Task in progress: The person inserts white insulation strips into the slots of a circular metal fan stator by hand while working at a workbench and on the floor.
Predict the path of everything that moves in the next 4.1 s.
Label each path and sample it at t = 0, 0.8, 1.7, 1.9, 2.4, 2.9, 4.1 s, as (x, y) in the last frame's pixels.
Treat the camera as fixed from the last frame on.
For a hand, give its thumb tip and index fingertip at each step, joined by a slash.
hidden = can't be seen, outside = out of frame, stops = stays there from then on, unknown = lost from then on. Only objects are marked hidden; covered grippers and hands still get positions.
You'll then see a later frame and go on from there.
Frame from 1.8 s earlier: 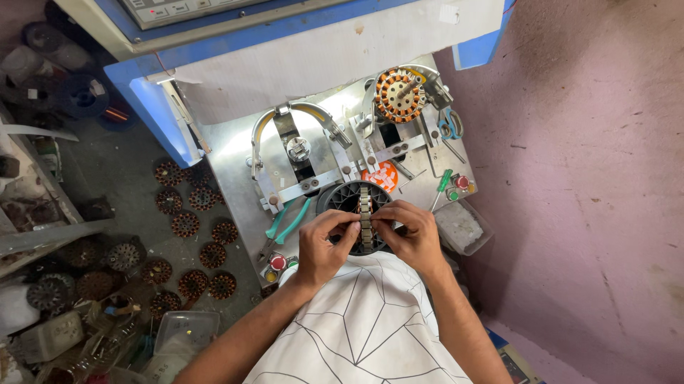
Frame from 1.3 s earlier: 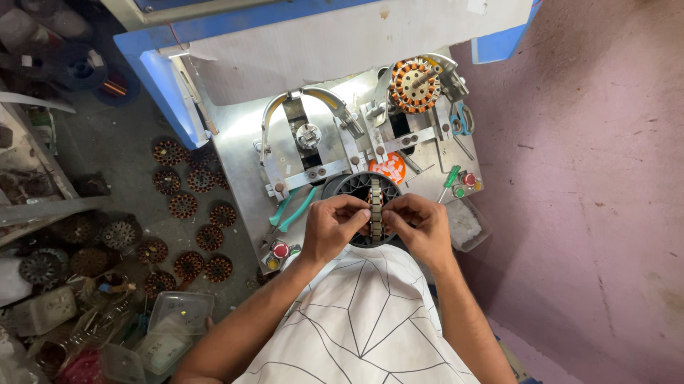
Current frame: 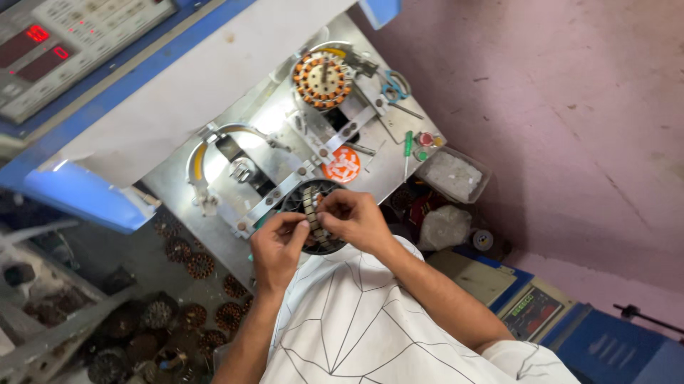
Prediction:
circular metal fan stator with copper windings and shaft: (315, 214) hidden hidden hidden hidden hidden (305, 201)
handful of white insulation strips: hidden hidden hidden (443, 188) (443, 190) (443, 193) (434, 235)
left hand: (304, 221)/(304, 216) (454, 299)/(421, 271) (458, 302)/(433, 269) (461, 299)/(435, 264) (461, 301)/(437, 266) (465, 298)/(439, 264) (443, 267)/(449, 266)
right hand: (319, 216)/(320, 213) (444, 197)/(449, 192) (443, 186)/(444, 183) (450, 185)/(446, 182) (429, 196)/(436, 188) (448, 185)/(446, 185) (431, 216)/(430, 227)

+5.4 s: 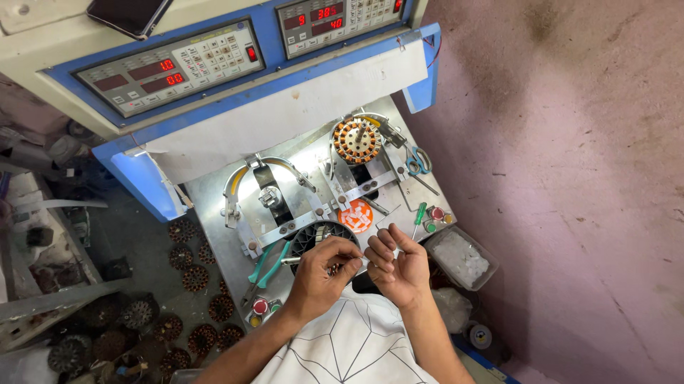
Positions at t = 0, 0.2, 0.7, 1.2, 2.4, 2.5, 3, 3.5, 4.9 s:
circular metal fan stator with copper windings and shaft: (324, 237) (324, 237) (324, 237) (324, 237) (324, 237) (324, 237) (324, 237) (339, 259) (336, 254)
handful of white insulation strips: (394, 256) (393, 247) (394, 225) (392, 235) hidden hidden hidden hidden hidden
white insulation strip: hidden hidden hidden (366, 226) (360, 235) (359, 235) (351, 237) (337, 244) (337, 257)
left hand: (359, 262)/(359, 256) (370, 254)/(368, 248) (378, 240)/(374, 234) (362, 229)/(358, 223) (356, 239)/(355, 233) (355, 241)/(355, 235) (349, 246)/(350, 236) (350, 292)/(330, 224) (328, 256)/(332, 252)
right hand: (396, 225)/(396, 247) (400, 222)/(395, 236) (399, 200)/(396, 212) (393, 214)/(388, 228) (365, 236)/(365, 233) (364, 239)/(366, 233) (357, 243)/(357, 230) (342, 249)/(343, 238) (346, 257)/(346, 249)

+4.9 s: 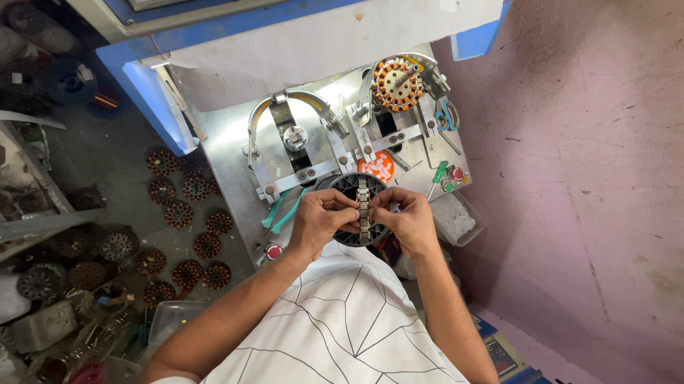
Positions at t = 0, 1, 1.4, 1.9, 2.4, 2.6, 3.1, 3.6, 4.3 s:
circular metal fan stator with copper windings and shaft: (363, 210) (380, 189) (380, 189) (380, 189) (368, 211) (366, 207) stops
white insulation strip: hidden (391, 216) (388, 215) (380, 212) (371, 194) hidden hidden hidden hidden
left hand: (355, 211)/(359, 207) (390, 215)/(389, 210) (387, 218)/(385, 211) (376, 216)/(373, 215) (373, 249)/(365, 172) (369, 244)/(368, 173) (361, 213)/(357, 182) (359, 210)/(355, 200) (353, 203)/(356, 199)
right hand: (371, 213)/(372, 205) (397, 222)/(393, 213) (391, 220)/(394, 215) (381, 216)/(385, 206) (378, 199)/(379, 187) (374, 205)/(374, 195) (373, 205)/(370, 196) (370, 204)/(371, 194) (372, 208)/(373, 202)

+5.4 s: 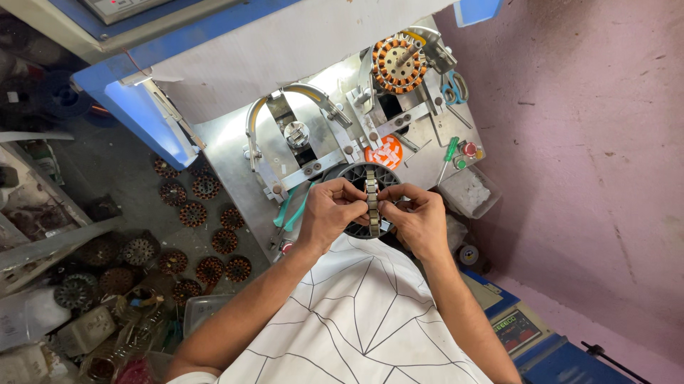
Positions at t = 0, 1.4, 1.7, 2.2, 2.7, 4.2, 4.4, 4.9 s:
circular metal fan stator with copper windings and shaft: (372, 203) (373, 193) (373, 193) (366, 195) (367, 204) (369, 203) (368, 197) (366, 189)
handful of white insulation strips: hidden hidden hidden hidden hidden hidden (406, 225) (403, 246)
white insulation strip: hidden (398, 232) (391, 242) (379, 193) hidden hidden hidden hidden
left hand: (365, 204)/(366, 199) (397, 234)/(392, 229) (384, 239)/(383, 238) (377, 233)/(360, 162) (378, 239)/(373, 177) (362, 204)/(362, 193) (367, 213)/(368, 196) (395, 242)/(395, 237)
right hand: (382, 205)/(381, 200) (399, 237)/(403, 232) (391, 243)/(398, 240) (385, 203)/(387, 190) (380, 203)/(379, 195) (378, 205)/(377, 196) (423, 183)/(386, 183) (427, 201)/(380, 201)

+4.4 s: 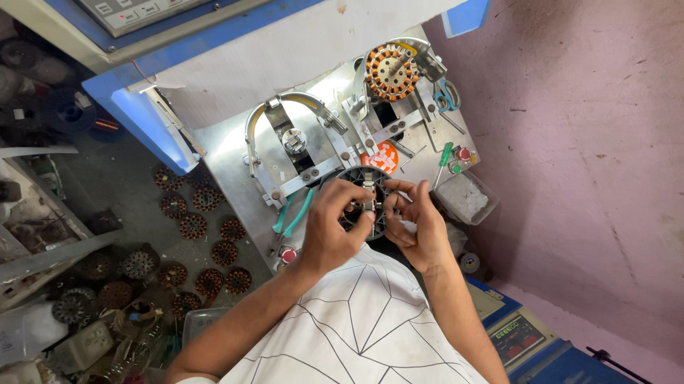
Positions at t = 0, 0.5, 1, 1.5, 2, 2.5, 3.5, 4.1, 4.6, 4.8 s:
handful of white insulation strips: (407, 225) (404, 246) hidden hidden hidden hidden hidden (401, 241) (422, 240) hidden
white insulation strip: hidden hidden (394, 228) (392, 230) (382, 188) hidden hidden hidden hidden hidden
left hand: (369, 213)/(369, 198) (397, 241)/(396, 236) (390, 224)/(391, 220) (385, 233)/(386, 227) (378, 242)/(369, 164) (373, 234)/(371, 176) (356, 202)/(359, 198) (396, 239)/(398, 233) (394, 220)/(390, 214) (394, 227)/(392, 219)
right hand: (422, 184)/(387, 186) (427, 201)/(380, 203) (399, 232)/(405, 226) (392, 233)/(399, 228) (386, 195)/(389, 182) (378, 201)/(376, 192) (374, 201)/(374, 199) (429, 190)/(380, 188) (399, 223)/(401, 214) (399, 228)/(399, 224)

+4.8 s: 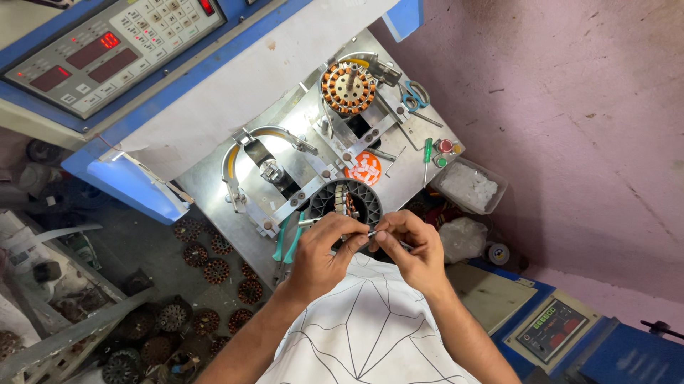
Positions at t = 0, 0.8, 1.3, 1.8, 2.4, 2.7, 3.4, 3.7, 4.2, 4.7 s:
white insulation strip: (371, 234) (356, 224) hidden hidden hidden hidden hidden hidden hidden hidden
left hand: (366, 236)/(362, 229) (350, 235)/(348, 224) (359, 246)/(337, 190) (339, 227)/(332, 201) (334, 223)/(336, 218) (336, 222)/(338, 215) (369, 263)/(368, 256) (371, 263)/(373, 253) (357, 236)/(354, 229) (354, 231)/(350, 227)
right hand: (379, 235)/(379, 231) (361, 230)/(360, 215) (351, 215)/(351, 207) (351, 219)/(353, 207) (351, 221)/(351, 215) (354, 224)/(352, 216) (380, 216)/(345, 219) (384, 215)/(345, 226) (378, 231)/(361, 232) (365, 235)/(368, 231)

